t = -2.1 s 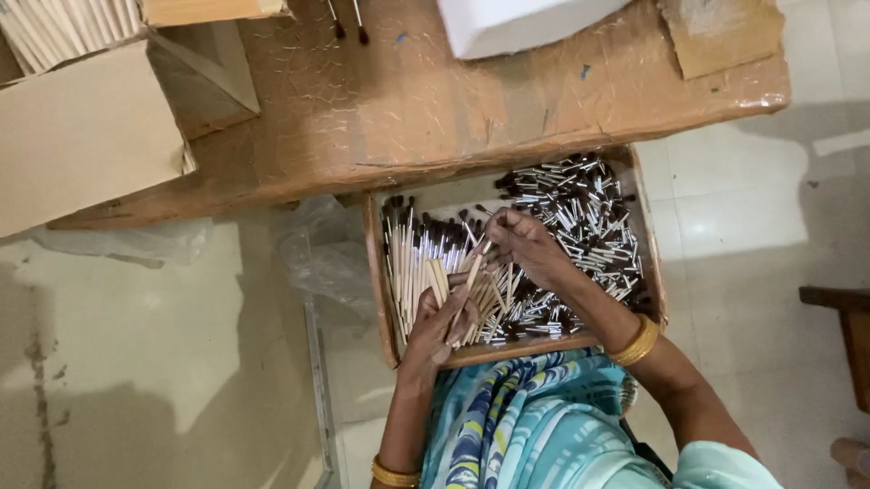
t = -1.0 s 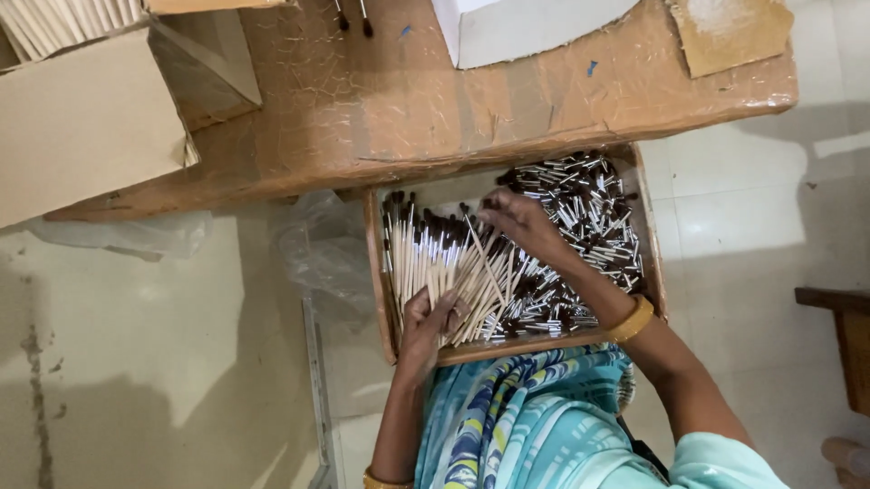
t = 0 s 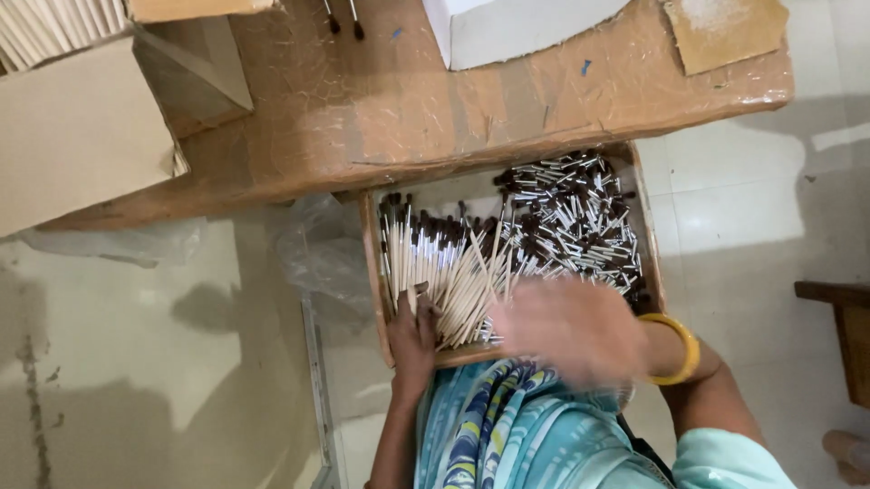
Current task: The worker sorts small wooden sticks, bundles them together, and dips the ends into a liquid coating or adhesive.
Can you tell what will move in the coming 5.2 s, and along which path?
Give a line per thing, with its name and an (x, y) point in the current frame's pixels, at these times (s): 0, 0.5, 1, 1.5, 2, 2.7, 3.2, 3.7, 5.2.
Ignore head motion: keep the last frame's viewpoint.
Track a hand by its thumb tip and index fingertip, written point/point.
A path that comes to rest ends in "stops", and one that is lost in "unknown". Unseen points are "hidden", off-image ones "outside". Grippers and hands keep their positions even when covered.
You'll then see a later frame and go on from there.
small bunch of wooden handles: (412, 299) (426, 295) (439, 291) (452, 288) (448, 282) (449, 279) (450, 278) hidden hidden
left hand: (423, 300)/(427, 288) (434, 297)/(440, 286) (480, 283)/(496, 261) (458, 298)/(454, 281) (466, 295)/(478, 279) (423, 322)/(426, 312) (467, 292)/(478, 275) (462, 305)/(462, 290) (481, 292)/(485, 273)
right hand: (535, 342)/(506, 332) (451, 380)/(425, 382) (530, 207)/(525, 194) (530, 192)/(532, 193) (509, 231)/(506, 238) (504, 202)/(499, 202) (500, 232)/(493, 236) (486, 256)/(485, 263) (501, 243)/(499, 247)

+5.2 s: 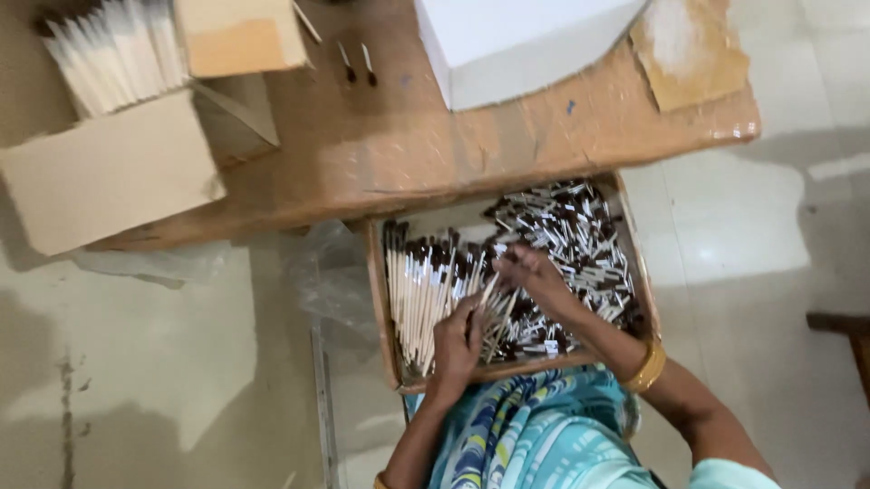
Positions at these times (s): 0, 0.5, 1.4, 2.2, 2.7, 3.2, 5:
left hand: (479, 312)/(483, 294) (438, 32)/outside outside outside outside outside outside
right hand: (499, 265)/(497, 269) (523, 218)/(526, 213) outside outside outside outside outside

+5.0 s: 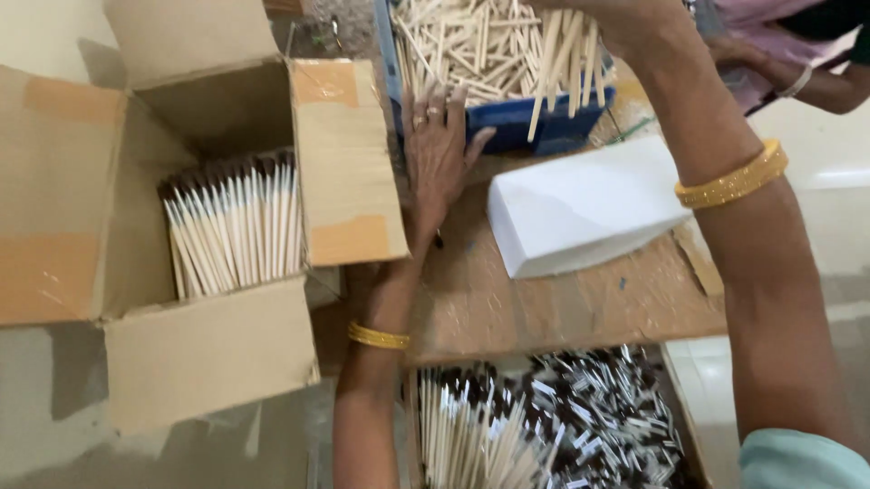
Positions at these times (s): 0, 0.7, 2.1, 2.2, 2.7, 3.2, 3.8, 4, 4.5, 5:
large bundle of wooden sticks: (568, 48) (656, 157) (471, 241) (462, 229) (450, 236) (457, 257) (467, 250) (486, 257) (478, 253) (470, 255)
single wooden stick: hidden hidden hidden hidden hidden hidden (443, 311) (450, 352) (401, 305) (384, 307)
left hand: (491, 126)/(461, 80) (518, 156)/(513, 136) (548, 372)/(433, 262) (544, 342)/(416, 254) (519, 274)/(483, 245) (519, 280)/(477, 242) (446, 260)/(470, 241) (426, 250)/(447, 230) (436, 278)/(457, 249) (401, 306)/(391, 262)
right hand: (544, 38)/(546, 10) (619, 164)/(623, 127) (457, 265)/(476, 203) (464, 239)/(464, 197) (441, 309)/(463, 238) (439, 292)/(457, 231) (437, 279)/(455, 226) (455, 274)/(461, 231) (458, 281)/(463, 240) (457, 296)/(465, 244)

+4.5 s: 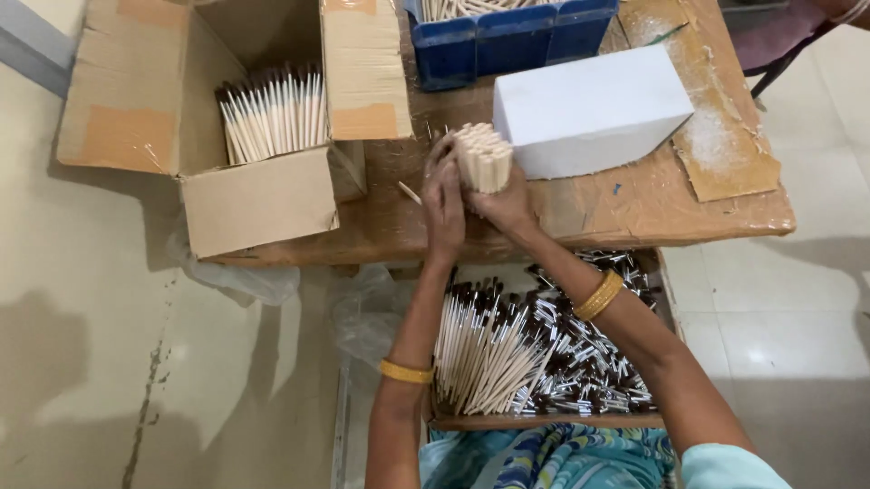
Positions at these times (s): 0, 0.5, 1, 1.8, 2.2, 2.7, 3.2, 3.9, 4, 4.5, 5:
large bundle of wooden sticks: (483, 160) (479, 173) (486, 160) (507, 279) (512, 362) (497, 363) (498, 362) (458, 355) (458, 356) (457, 353) (495, 353)
bunch of sorted wooden sticks: hidden hidden hidden hidden hidden hidden hidden (526, 350) (525, 352) (525, 349) (535, 331)
single wooden stick: (412, 194) (401, 211) hidden hidden hidden hidden hidden hidden hidden hidden hidden
left hand: (441, 166)/(463, 153) (417, 216)/(410, 176) (456, 202)/(454, 171) (484, 336)/(476, 309) (523, 368)/(530, 348) (509, 362)/(508, 349) (508, 362)/(514, 358) (475, 352)/(466, 336) (473, 353)/(466, 337) (474, 350)/(462, 332) (513, 356)/(506, 335)
right hand: (466, 191)/(473, 157) (464, 206)/(476, 166) (460, 199)/(474, 160) (514, 316)/(489, 290) (519, 393)/(501, 385) (528, 371)/(520, 363) (525, 407)/(514, 370) (549, 365)/(516, 350) (547, 368)/(519, 353) (537, 365)/(524, 358) (524, 338)/(521, 337)

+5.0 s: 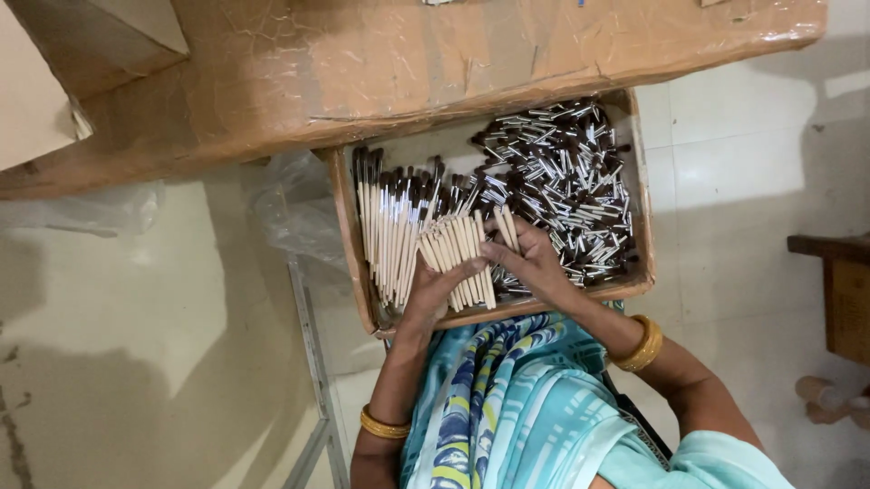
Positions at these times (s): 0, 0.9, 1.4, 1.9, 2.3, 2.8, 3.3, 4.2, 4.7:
large bundle of wooden sticks: (458, 258) (457, 265) (472, 267) (470, 269) (468, 270) (467, 268) (463, 269) (476, 274) (467, 274)
bunch of sorted wooden sticks: (507, 231) (511, 311) (520, 241) (521, 243) (530, 242) (531, 288) (529, 286) (529, 250) (529, 254)
left hand: (480, 262)/(471, 235) (474, 263)/(472, 245) (499, 272)/(483, 240) (493, 274)/(479, 248) (486, 272)/(475, 244) (481, 270)/(478, 253) (481, 270)/(473, 246) (501, 275)/(488, 253) (491, 275)/(464, 251)
right hand: (493, 242)/(489, 239) (494, 291)/(483, 276) (495, 253)/(501, 259) (499, 258)/(497, 258) (511, 258)/(508, 256) (514, 287)/(489, 279) (515, 287)/(492, 277) (500, 262)/(504, 260) (518, 253)/(517, 242)

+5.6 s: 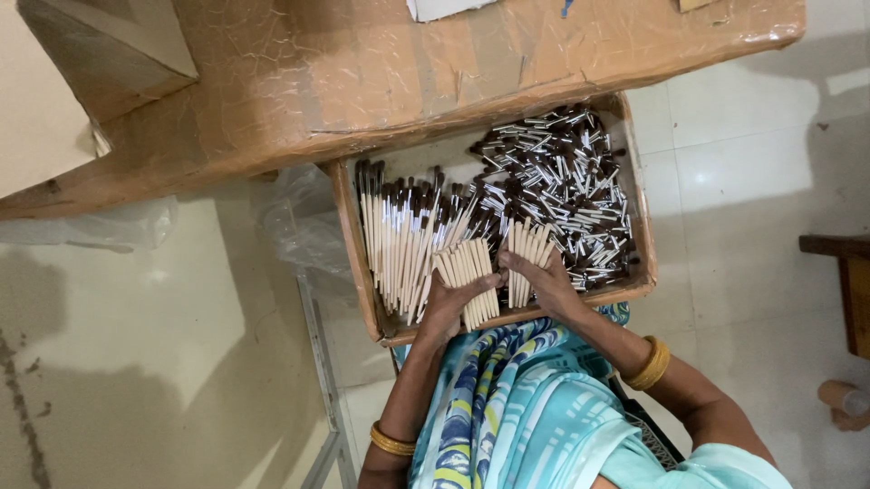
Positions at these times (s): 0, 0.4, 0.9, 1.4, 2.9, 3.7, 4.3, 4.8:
large bundle of wooden sticks: (469, 280) (461, 275) (467, 280) (463, 268) (454, 269) (459, 286) (449, 278) (448, 286)
bunch of sorted wooden sticks: (526, 258) (525, 301) (534, 245) (509, 309) (498, 306) (517, 252) (502, 314) (508, 302)
left hand: (494, 280)/(483, 255) (481, 272)/(464, 253) (488, 276)/(458, 258) (477, 274)/(485, 265) (473, 289)/(482, 258) (479, 291)/(483, 261) (469, 296)/(474, 241) (476, 292)/(479, 255)
right hand: (506, 261)/(503, 254) (503, 291)/(493, 285) (510, 249)/(513, 241) (504, 300)/(494, 280) (508, 299)/(492, 283) (502, 271)/(500, 257) (502, 317)/(479, 293) (518, 307)/(486, 291)

